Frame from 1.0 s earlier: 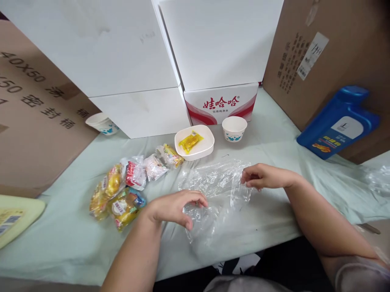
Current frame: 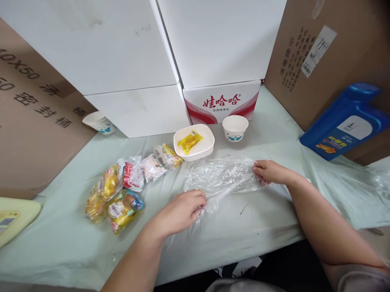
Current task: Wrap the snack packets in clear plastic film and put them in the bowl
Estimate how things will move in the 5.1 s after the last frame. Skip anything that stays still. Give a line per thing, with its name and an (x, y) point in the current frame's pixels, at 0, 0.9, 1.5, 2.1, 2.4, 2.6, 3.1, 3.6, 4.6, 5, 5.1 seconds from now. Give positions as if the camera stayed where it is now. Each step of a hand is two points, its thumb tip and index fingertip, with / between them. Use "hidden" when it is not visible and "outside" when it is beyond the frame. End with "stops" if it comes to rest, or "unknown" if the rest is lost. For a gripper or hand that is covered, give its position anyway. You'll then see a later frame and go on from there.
clear plastic film sheet: (222, 178) (219, 179) (218, 183) (220, 180) (220, 180) (222, 181) (219, 179) (221, 182) (225, 182) (237, 205) (227, 197)
left hand: (203, 210)/(205, 215) (186, 172)/(185, 177) (186, 175)/(185, 186) (181, 169)/(178, 169) (212, 193)/(211, 174) (213, 200)/(210, 174) (192, 201)/(193, 203) (193, 178)/(192, 179) (222, 201)/(223, 188) (230, 235)/(238, 218) (230, 236)/(240, 220)
right hand: (252, 172)/(256, 175) (248, 176)/(245, 163) (251, 177)/(247, 165) (249, 168)/(248, 160) (237, 205)/(228, 174) (241, 209)/(231, 172) (249, 190)/(247, 195) (249, 178)/(248, 182) (249, 180)/(250, 180) (256, 211)/(240, 215) (248, 187)/(230, 193)

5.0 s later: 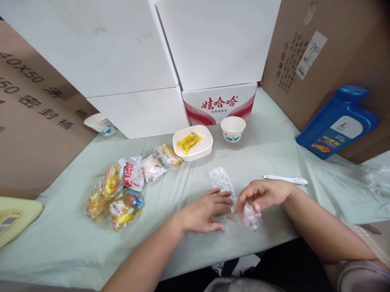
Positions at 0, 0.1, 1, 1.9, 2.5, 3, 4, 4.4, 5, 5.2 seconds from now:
clear plastic film sheet: (234, 203) (225, 195) (220, 186) (215, 187) (222, 192) (223, 191) (235, 119) hidden hidden hidden
clear plastic film sheet: (168, 156) (168, 156) (168, 156) (168, 156) (168, 156) (168, 156) (168, 156) (168, 156) (171, 160) (194, 173)
three yellow snack bars: (169, 156) (169, 156) (169, 156) (169, 156) (169, 156) (169, 156) (169, 156) (169, 156) (172, 159) (194, 173)
white utility knife: (285, 178) (285, 178) (285, 178) (285, 178) (285, 178) (285, 178) (285, 178) (285, 178) (285, 178) (278, 181)
left hand: (227, 232)/(235, 215) (227, 233)/(237, 217) (221, 216)/(226, 208) (209, 184)/(213, 181) (212, 196)/(216, 202) (217, 194)/(220, 196) (211, 193)/(211, 187) (209, 188)/(209, 183) (175, 167)/(180, 163) (197, 176)/(200, 171)
right hand: (251, 207)/(236, 211) (244, 184)/(227, 191) (229, 183)/(219, 180) (224, 207)/(215, 200) (226, 187)/(222, 189) (222, 182)/(224, 183) (238, 125)/(234, 125) (228, 137)/(229, 136) (261, 171)/(259, 169) (279, 184)/(272, 177)

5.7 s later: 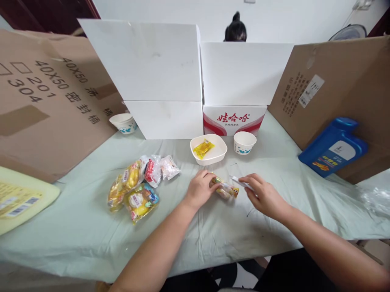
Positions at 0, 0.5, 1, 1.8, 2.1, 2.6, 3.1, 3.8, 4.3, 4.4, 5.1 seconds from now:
clear plastic film sheet: (225, 188) (227, 188) (227, 190) (227, 206) (228, 194) (228, 194) (228, 194) (231, 207) (229, 213) (228, 213) (225, 216)
three yellow snack bars: (225, 188) (227, 188) (227, 190) (227, 202) (227, 202) (226, 210) (208, 145) (210, 153) stops
white utility knife: (244, 184) (257, 190) (291, 184) stops
left hand: (218, 184)/(217, 178) (217, 192)/(219, 175) (219, 186)/(218, 184) (196, 167)/(193, 165) (215, 189)/(219, 187) (215, 221)/(223, 186) (215, 223)/(223, 187) (214, 217)/(218, 186) (221, 203)/(224, 201) (220, 209)/(224, 200) (218, 227)/(223, 188)
right hand: (248, 188)/(238, 182) (266, 192)/(254, 188) (243, 190)/(241, 182) (267, 171)/(269, 170) (238, 211)/(234, 197) (236, 221)/(222, 202) (216, 149)/(206, 139) (263, 227)/(244, 203) (239, 205)/(236, 196) (239, 202)/(240, 182) (268, 229)/(243, 195)

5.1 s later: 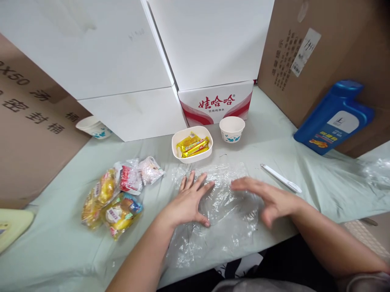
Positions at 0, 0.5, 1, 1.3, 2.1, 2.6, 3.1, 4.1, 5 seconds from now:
clear plastic film sheet: (216, 214) (216, 196) (221, 183) (221, 178) (223, 182) (221, 180) (225, 176) (220, 173) (225, 185)
left hand: (210, 226)/(213, 183) (197, 199)/(207, 184) (205, 233)/(213, 198) (198, 181)/(198, 183) (191, 179)/(190, 184) (188, 175)/(184, 179) (199, 180)/(200, 175) (190, 177)/(188, 179) (203, 196)/(204, 198)
right hand: (258, 230)/(231, 192) (244, 183)/(246, 190) (248, 174)/(248, 181) (249, 177)/(248, 178) (255, 174)/(255, 163) (254, 175)/(255, 164) (254, 174)/(256, 163) (249, 180)/(247, 173) (249, 180)/(243, 163)

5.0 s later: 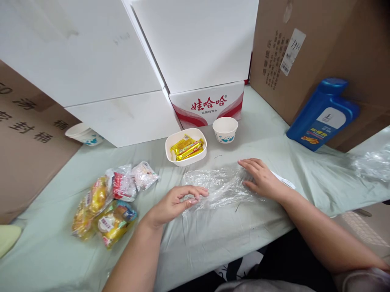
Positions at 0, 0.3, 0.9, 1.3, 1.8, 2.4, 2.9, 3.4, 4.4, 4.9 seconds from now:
clear plastic film sheet: (219, 187) (222, 189) (224, 193) (223, 193) (229, 194) (223, 190) (219, 186) (221, 181) (221, 180) (218, 182)
left hand: (198, 199)/(199, 200) (195, 199)/(195, 202) (195, 183)/(194, 179) (188, 178)/(185, 176) (224, 212)/(226, 187) (212, 203)/(209, 178) (211, 225)/(209, 204) (186, 199)/(193, 201) (185, 202)/(189, 204) (183, 183)/(183, 187)
right hand: (244, 179)/(237, 163) (247, 185)/(245, 185) (252, 171)/(248, 167) (251, 174)/(249, 172) (256, 171)/(253, 168) (252, 177)/(250, 170) (259, 195)/(256, 200) (260, 191)/(256, 193) (262, 187)/(260, 193) (256, 176)/(253, 178)

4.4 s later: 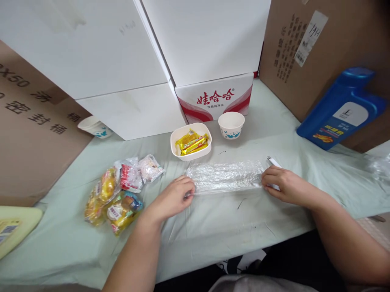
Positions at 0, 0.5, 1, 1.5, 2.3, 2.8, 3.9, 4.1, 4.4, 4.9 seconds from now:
clear plastic film sheet: (225, 177) (222, 178) (222, 177) (223, 175) (235, 188) (233, 186) (230, 182) (228, 182) (230, 185) (230, 181)
left hand: (189, 197)/(193, 198) (187, 178)/(187, 182) (185, 174)/(184, 172) (200, 182)/(200, 172) (227, 219)/(235, 197) (225, 216)/(238, 205) (218, 201)/(224, 192) (217, 198)/(226, 198) (217, 203)/(230, 189) (217, 201)/(230, 195)
right hand: (268, 185)/(265, 191) (262, 174)/(259, 176) (256, 170)/(256, 165) (253, 193)/(247, 176) (241, 179)/(241, 183) (229, 164)/(230, 164) (233, 210)/(227, 200) (234, 209)/(228, 205) (232, 191)/(231, 193) (233, 170)/(233, 171)

